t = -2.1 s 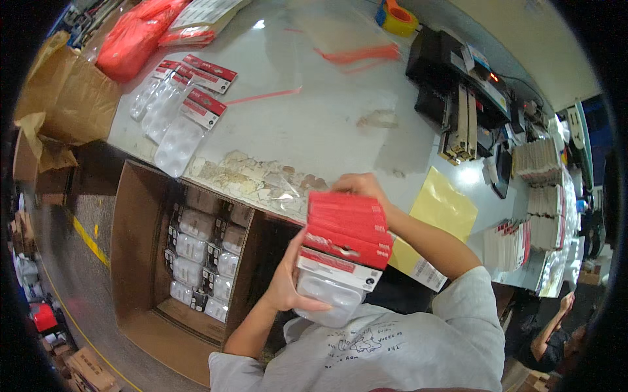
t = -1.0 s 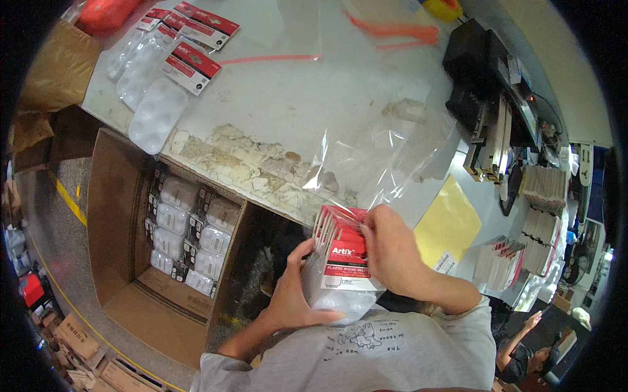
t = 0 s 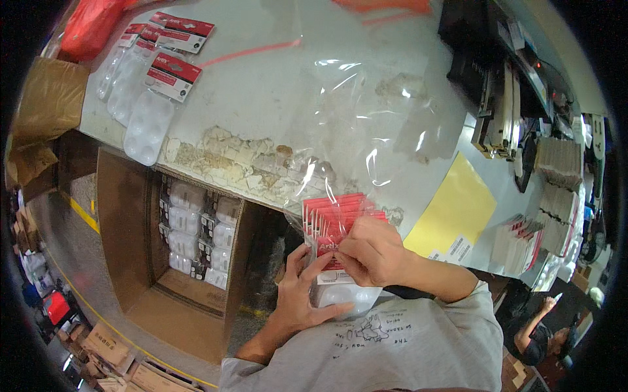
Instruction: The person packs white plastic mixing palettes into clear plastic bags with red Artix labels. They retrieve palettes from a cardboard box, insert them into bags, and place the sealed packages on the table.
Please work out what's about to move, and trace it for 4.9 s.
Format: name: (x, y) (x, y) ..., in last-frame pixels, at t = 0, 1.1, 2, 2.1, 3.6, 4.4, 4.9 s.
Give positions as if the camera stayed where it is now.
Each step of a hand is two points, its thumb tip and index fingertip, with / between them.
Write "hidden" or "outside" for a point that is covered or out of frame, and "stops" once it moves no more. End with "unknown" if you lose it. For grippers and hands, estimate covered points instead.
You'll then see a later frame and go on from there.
stack of palette packs with red header cards: (341, 257) (324, 254) (316, 250) (316, 249) (343, 244) (461, 241) (466, 212)
clear plastic outer bag: (348, 152) (327, 198) (322, 173) (322, 172) (357, 201) (509, 231) (525, 207)
yellow label backing sheet: (453, 214) (453, 214) (466, 192) stops
left hand: (348, 307)/(328, 252) (323, 293)/(284, 247) (318, 268)/(280, 226) (318, 266)/(281, 225) (336, 268)/(305, 221) (424, 297)/(391, 229) (426, 285)/(397, 189)
right hand: (338, 262)/(337, 248) (384, 248)/(385, 239) (434, 217)/(445, 188) (435, 213)/(446, 187) (348, 279)/(336, 242) (453, 293)/(443, 218) (476, 264)/(466, 207)

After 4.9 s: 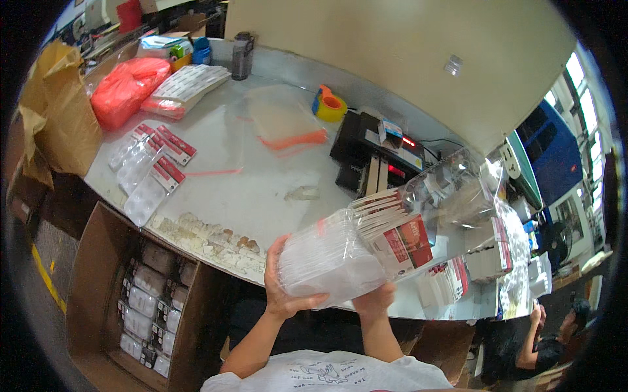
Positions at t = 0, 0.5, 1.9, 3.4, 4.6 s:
stack of palette packs with red header cards: (349, 251) (341, 241) (268, 236) (290, 229) (290, 229)
clear plastic outer bag: (388, 225) (373, 206) (269, 229) (293, 248) (288, 248)
left hand: (326, 296)/(290, 238) (320, 295)/(275, 239) (274, 271)/(226, 243) (275, 308)/(272, 308) (269, 306)/(280, 308)
right hand: (370, 281)/(354, 253) (346, 297)/(333, 255) (270, 245)/(280, 212) (284, 316)/(288, 302) (344, 300)/(339, 298)

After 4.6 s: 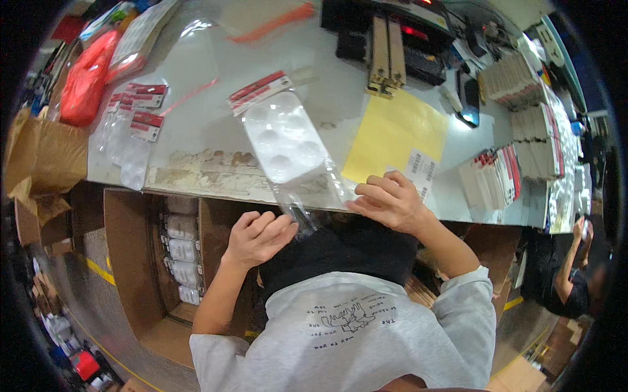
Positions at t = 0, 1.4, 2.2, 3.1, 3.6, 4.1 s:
stack of palette packs with red header cards: (278, 129) (307, 254) (239, 129) stops
clear plastic outer bag: (289, 152) (307, 254) (245, 131) stops
yellow label backing sheet: (397, 145) (397, 145) (396, 152) (374, 166) (388, 159) (378, 136)
white barcode sticker: (393, 185) (393, 185) (393, 185) (376, 214) (389, 205) (252, 117)
left hand: (283, 226)/(293, 228) (274, 262)/(267, 237) (316, 212)/(319, 213) (353, 222)/(352, 218) (353, 190)/(344, 192) (263, 186)/(230, 174)
right hand: (371, 204)/(364, 203) (336, 240)/(335, 223) (409, 190)/(420, 163) (368, 209)/(367, 198) (399, 206)/(401, 202) (256, 99)/(262, 100)

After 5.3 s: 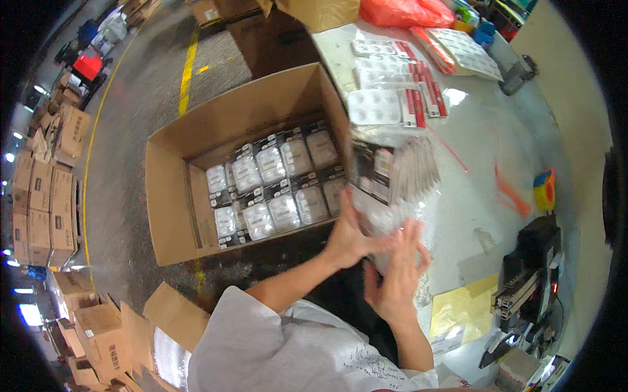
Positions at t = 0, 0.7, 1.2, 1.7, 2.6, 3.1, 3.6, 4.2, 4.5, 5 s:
stack of palette packs with red header cards: (392, 186) (236, 233) (231, 225) (231, 225) (231, 225) (231, 225) (231, 225) (231, 225) (231, 225) hidden
clear plastic outer bag: (392, 191) (236, 233) (231, 225) (231, 225) (231, 225) (231, 225) (231, 225) (231, 225) (231, 225) hidden
left hand: (394, 238)/(363, 186) (243, 235)/(222, 232) (251, 174)/(227, 158) (416, 283)/(443, 274) (418, 288)/(444, 289) (434, 262)/(458, 266) (440, 269)/(463, 249) (461, 269)/(470, 243) (460, 264)/(467, 240) (449, 227)/(452, 213)
right hand: (372, 262)/(399, 226) (426, 244)/(435, 227) (410, 259)/(429, 242) (328, 371)/(334, 377) (237, 372)/(239, 383) (230, 345)/(235, 360) (311, 384)/(322, 387) (351, 381)/(367, 382) outside (230, 355)/(233, 369)

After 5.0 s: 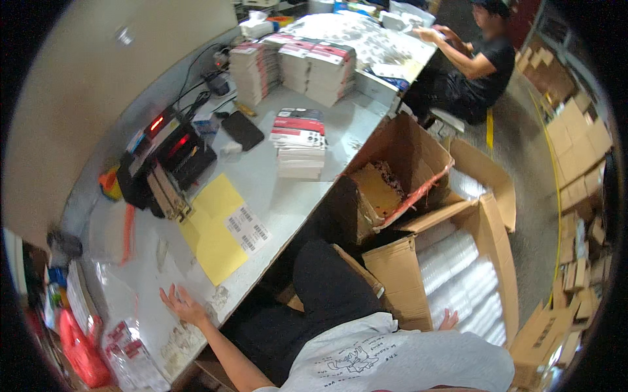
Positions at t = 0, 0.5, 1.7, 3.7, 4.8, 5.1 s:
stack of white palettes in clear sleeves: (469, 304) (469, 304) (469, 304) (469, 304) (443, 311) (444, 310)
left hand: (179, 288)/(171, 286) (161, 282)/(160, 278) (270, 217)/(264, 200) (210, 231)/(198, 212) (214, 261)/(199, 252) (216, 262)/(204, 255)
right hand: (436, 321)/(447, 309) (422, 337)/(436, 319) (359, 275)/(365, 264) (419, 293)/(424, 285) (420, 338)/(429, 320) (421, 338)/(428, 318)

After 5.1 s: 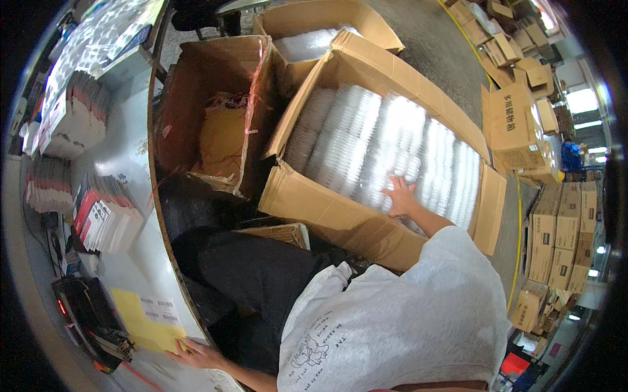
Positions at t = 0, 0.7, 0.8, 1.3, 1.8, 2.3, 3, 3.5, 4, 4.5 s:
stack of white palettes in clear sleeves: (390, 180) (401, 181) (402, 171) (227, 319) (210, 379) (222, 379) (230, 354) (227, 354) (221, 364) (198, 336)
smaller stack of white palettes in clear sleeves: hidden hidden hidden hidden hidden hidden hidden hidden (163, 334) (178, 297)
left hand: (181, 340)/(173, 341) (184, 341)/(177, 340) (181, 347)/(174, 346) (288, 364)/(199, 349) (229, 388)/outside outside/(202, 374) (237, 352)/(226, 331) (238, 355)/(225, 334) (228, 372)/(211, 360) (202, 341)/(201, 355)
right hand: (392, 216)/(382, 193) (413, 207)/(416, 182) (418, 196)/(420, 166) (303, 312)/(210, 286) (237, 378)/(202, 366) (212, 377)/(196, 366) (208, 356)/(187, 344) (218, 357)/(179, 338) (182, 344)/(144, 320) (179, 297)/(161, 277)

